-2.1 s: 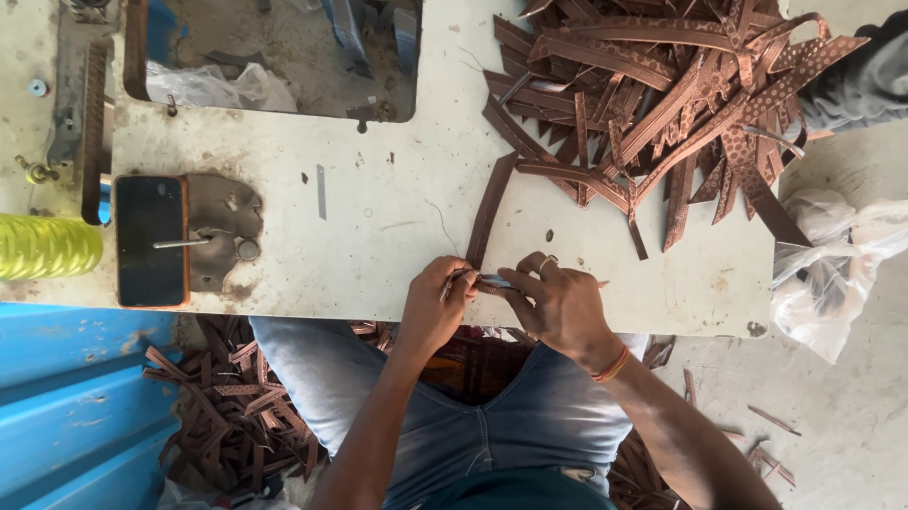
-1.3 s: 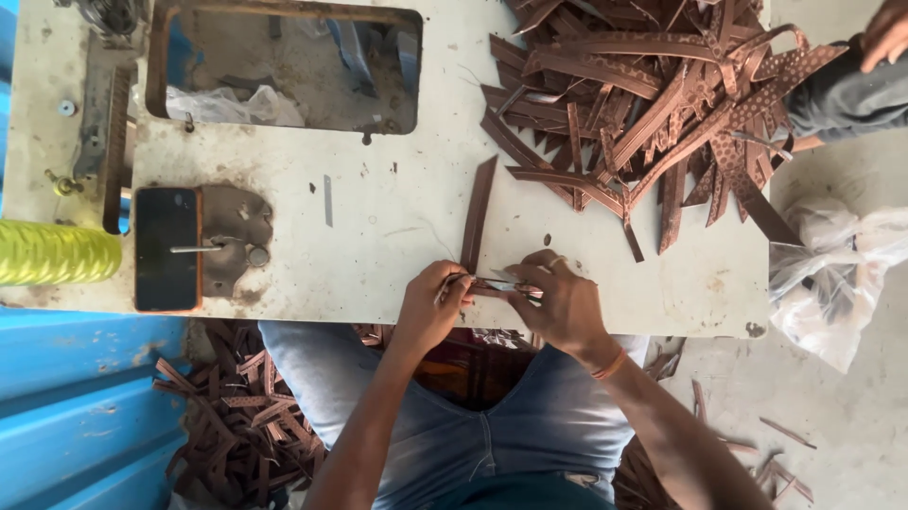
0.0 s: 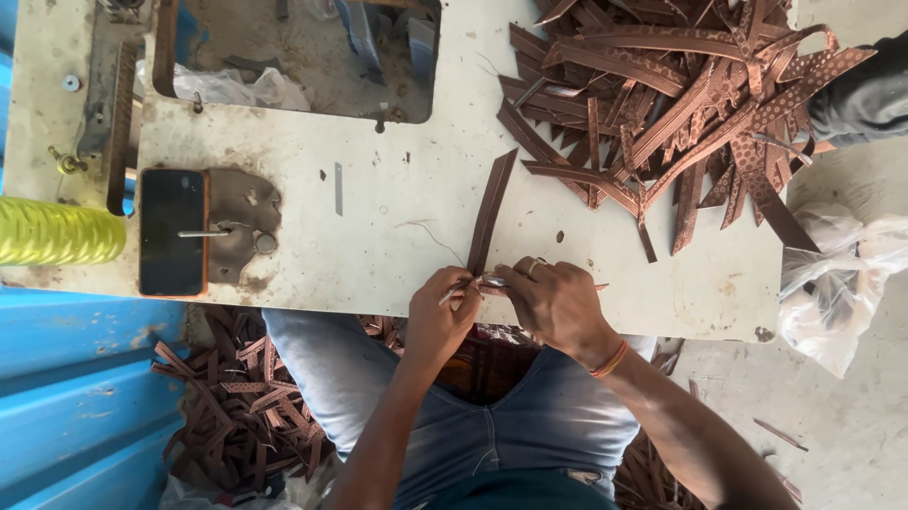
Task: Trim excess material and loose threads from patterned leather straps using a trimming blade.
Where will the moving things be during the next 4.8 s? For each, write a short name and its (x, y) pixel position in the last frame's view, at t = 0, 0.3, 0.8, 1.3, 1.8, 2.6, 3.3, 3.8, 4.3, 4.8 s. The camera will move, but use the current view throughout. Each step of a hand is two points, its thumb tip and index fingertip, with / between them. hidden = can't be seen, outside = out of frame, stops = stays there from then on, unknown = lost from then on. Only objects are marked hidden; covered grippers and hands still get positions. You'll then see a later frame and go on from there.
thread snips: (498, 282) (501, 277) (524, 279) (495, 279) (506, 279) (493, 281) (519, 291) (496, 286) (527, 284) (552, 272)
brown V-shaped leather strap: (481, 245) (480, 243) (487, 247) (481, 245) (482, 248) (483, 248) (492, 252) (488, 248) (487, 250) (523, 242)
left hand: (476, 287)/(469, 279) (473, 287)/(468, 280) (472, 284)/(464, 284) (470, 285)/(462, 290) (472, 292)/(461, 290) (473, 292)/(463, 291) (467, 293)/(452, 297) (467, 291)/(451, 300) (466, 290)/(451, 300) (437, 306)/(435, 312)
right hand: (508, 286)/(502, 272) (510, 278)/(507, 274) (521, 284)/(523, 268) (524, 281)/(502, 269) (524, 282)/(507, 268) (502, 284)/(496, 274) (512, 297)/(518, 274) (505, 290)/(503, 281) (512, 281)/(513, 278) (558, 268)/(553, 267)

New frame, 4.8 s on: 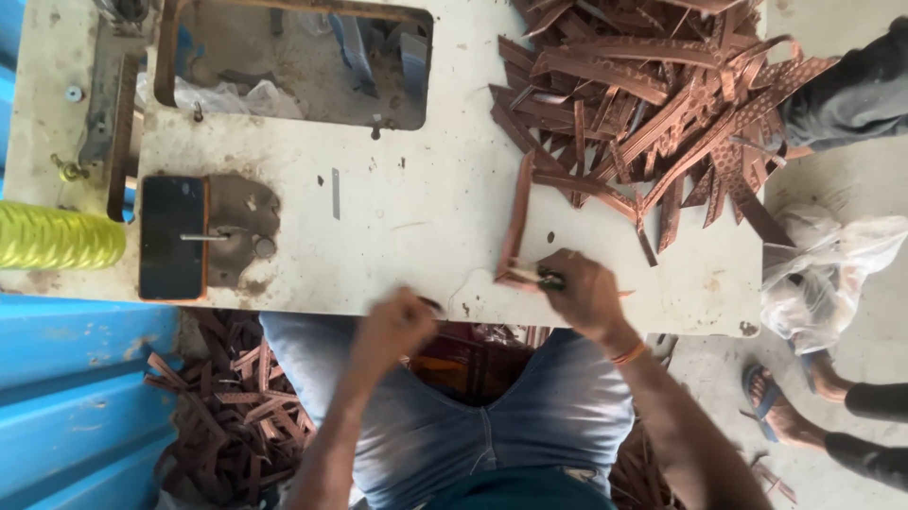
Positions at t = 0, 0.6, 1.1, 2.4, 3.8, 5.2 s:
thread snips: (539, 278) (593, 221) (481, 287) (482, 298) (503, 290) (498, 293)
brown V-shaped leather strap: (621, 205) (628, 203) (464, 266) (470, 241) (482, 252) (487, 255)
left hand: (430, 314)/(428, 320) (447, 336)/(438, 334) (475, 331)/(476, 332) (477, 292)/(470, 276) (477, 291)/(472, 291) (478, 296)/(474, 294)
right hand: (545, 273)/(540, 273) (591, 205)/(596, 192) (471, 291)/(475, 257) (478, 293)/(476, 282) (512, 297)/(513, 284) (510, 290)/(512, 288)

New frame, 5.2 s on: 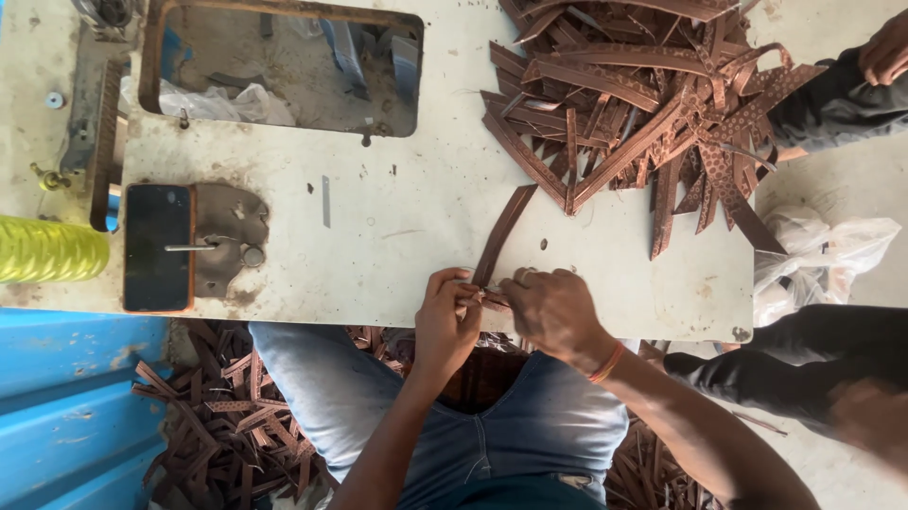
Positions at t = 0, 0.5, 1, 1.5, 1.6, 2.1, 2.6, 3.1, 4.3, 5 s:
thread snips: (498, 295) (497, 298) (497, 293) (496, 291) (494, 290) (520, 286) (504, 293) (497, 293) (544, 289) (578, 179)
brown V-shaped leather strap: (490, 258) (492, 260) (490, 257) (489, 256) (489, 256) (502, 261) (495, 261) (499, 263) (532, 254) (215, 398)
left hand: (478, 297)/(473, 295) (480, 298)/(476, 298) (479, 302)/(475, 295) (480, 304)/(474, 302) (479, 305)/(474, 303) (478, 303)/(473, 301) (477, 297)/(470, 287) (479, 299)/(471, 291) (433, 294)/(422, 284) (455, 337)/(442, 337)
right hand: (510, 292)/(512, 290) (511, 299)/(503, 285) (513, 292)/(509, 281) (518, 292)/(504, 275) (515, 295)/(503, 276) (503, 293)/(515, 274) (517, 299)/(512, 282) (516, 297)/(505, 281) (537, 281)/(541, 270) (579, 176)/(586, 156)

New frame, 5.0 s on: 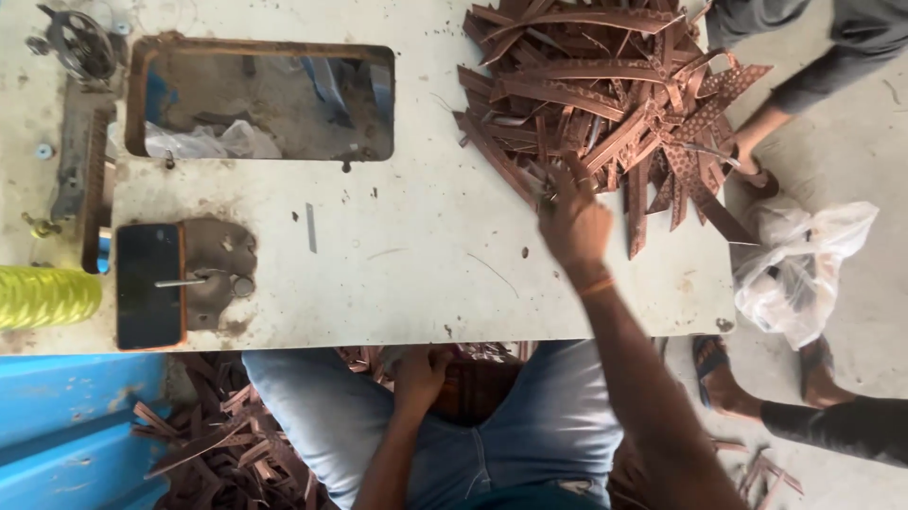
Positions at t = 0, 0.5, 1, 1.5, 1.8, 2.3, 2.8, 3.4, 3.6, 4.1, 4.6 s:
thread snips: (549, 193) (503, 309) (472, 305) (488, 318) (493, 328) (508, 310) (483, 301) (478, 300) stops
brown V-shaped leather strap: (522, 187) (461, 285) (460, 257) (462, 272) stops
left hand: (449, 356)/(437, 357) (467, 324)/(469, 316) (458, 316)/(447, 297) (454, 302)/(453, 296) (456, 308)/(449, 308) (463, 301)/(459, 303) (455, 293)/(457, 299) (456, 293)/(459, 299) stops
right hand: (550, 190)/(554, 171) (475, 311)/(485, 289) (475, 308)/(472, 287) (494, 323)/(491, 304) (495, 329)/(495, 307) (496, 323)/(505, 286) (496, 307)/(488, 291) (494, 305)/(488, 295) (498, 308)/(484, 296) (493, 306)/(488, 296) (500, 309)/(479, 292)

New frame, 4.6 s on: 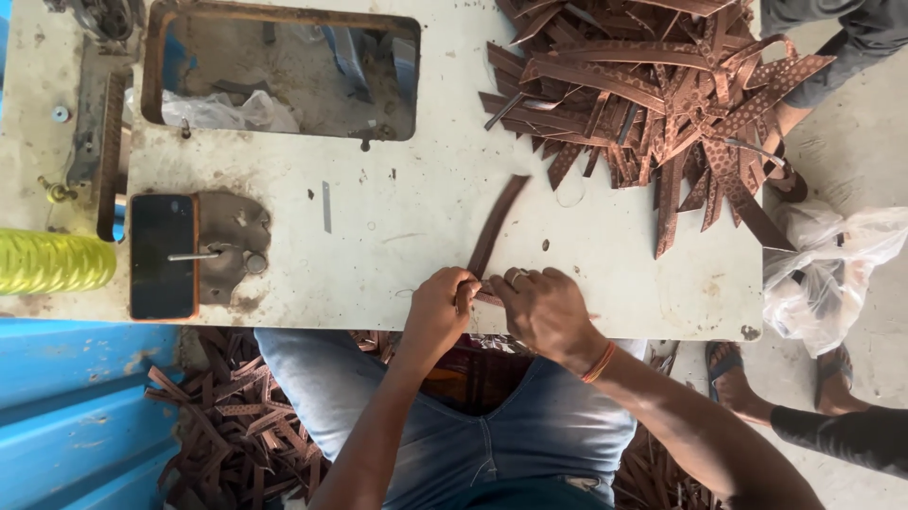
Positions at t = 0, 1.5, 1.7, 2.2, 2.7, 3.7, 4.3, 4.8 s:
thread snips: (490, 288) (499, 283) (515, 284) (525, 285) (486, 281) (488, 283) stops
brown V-shaped leather strap: (482, 251) (486, 254) (485, 253) (464, 248) (465, 245) (476, 249) (499, 248) (480, 252)
left hand: (474, 283)/(473, 283) (462, 283)/(469, 281) (464, 282)/(467, 285) (450, 273)/(453, 269) (457, 280)/(451, 283) (456, 286)/(455, 283) (459, 288)/(456, 282) (459, 291)/(453, 290)
right hand: (516, 295)/(496, 276) (504, 288)/(501, 279) (500, 283)/(508, 257) (509, 286)/(517, 260) (486, 292)/(492, 277) (493, 287)/(487, 275) (488, 289)/(496, 272) (497, 298)/(501, 278)

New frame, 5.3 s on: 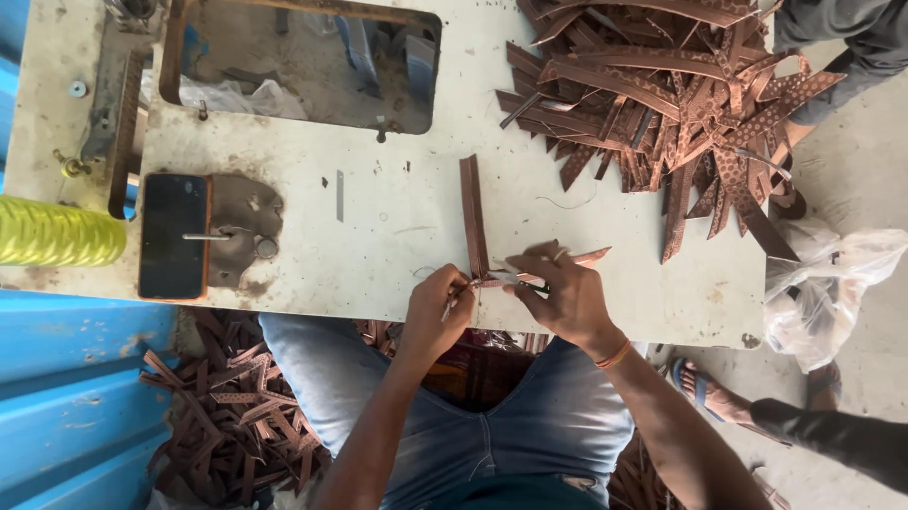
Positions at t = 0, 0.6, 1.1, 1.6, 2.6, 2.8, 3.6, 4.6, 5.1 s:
thread snips: (516, 279) (494, 281) (547, 281) (397, 369) (537, 273) (538, 271) (523, 295) (509, 290) (515, 288)
brown V-shaped leather strap: (478, 248) (480, 247) (517, 240) (361, 404) hidden hidden hidden hidden hidden
brown V-shaped leather strap: hidden hidden hidden hidden (474, 257) (474, 252) (505, 259) stops
left hand: (467, 291)/(462, 289) (470, 293)/(464, 292) (459, 291)/(454, 292) (468, 349)/(459, 347) (494, 344)/(484, 345) (488, 294)/(480, 274) (489, 284)/(485, 285) (486, 285)/(486, 285) (476, 282)/(479, 285)
right hand: (505, 287)/(508, 272) (497, 290)/(495, 273) (532, 276)/(526, 279) (399, 369)/(375, 338) (523, 272)/(533, 253) (521, 271)/(532, 261) (517, 294)/(519, 270) (519, 298)/(515, 286) (520, 296)/(519, 284)

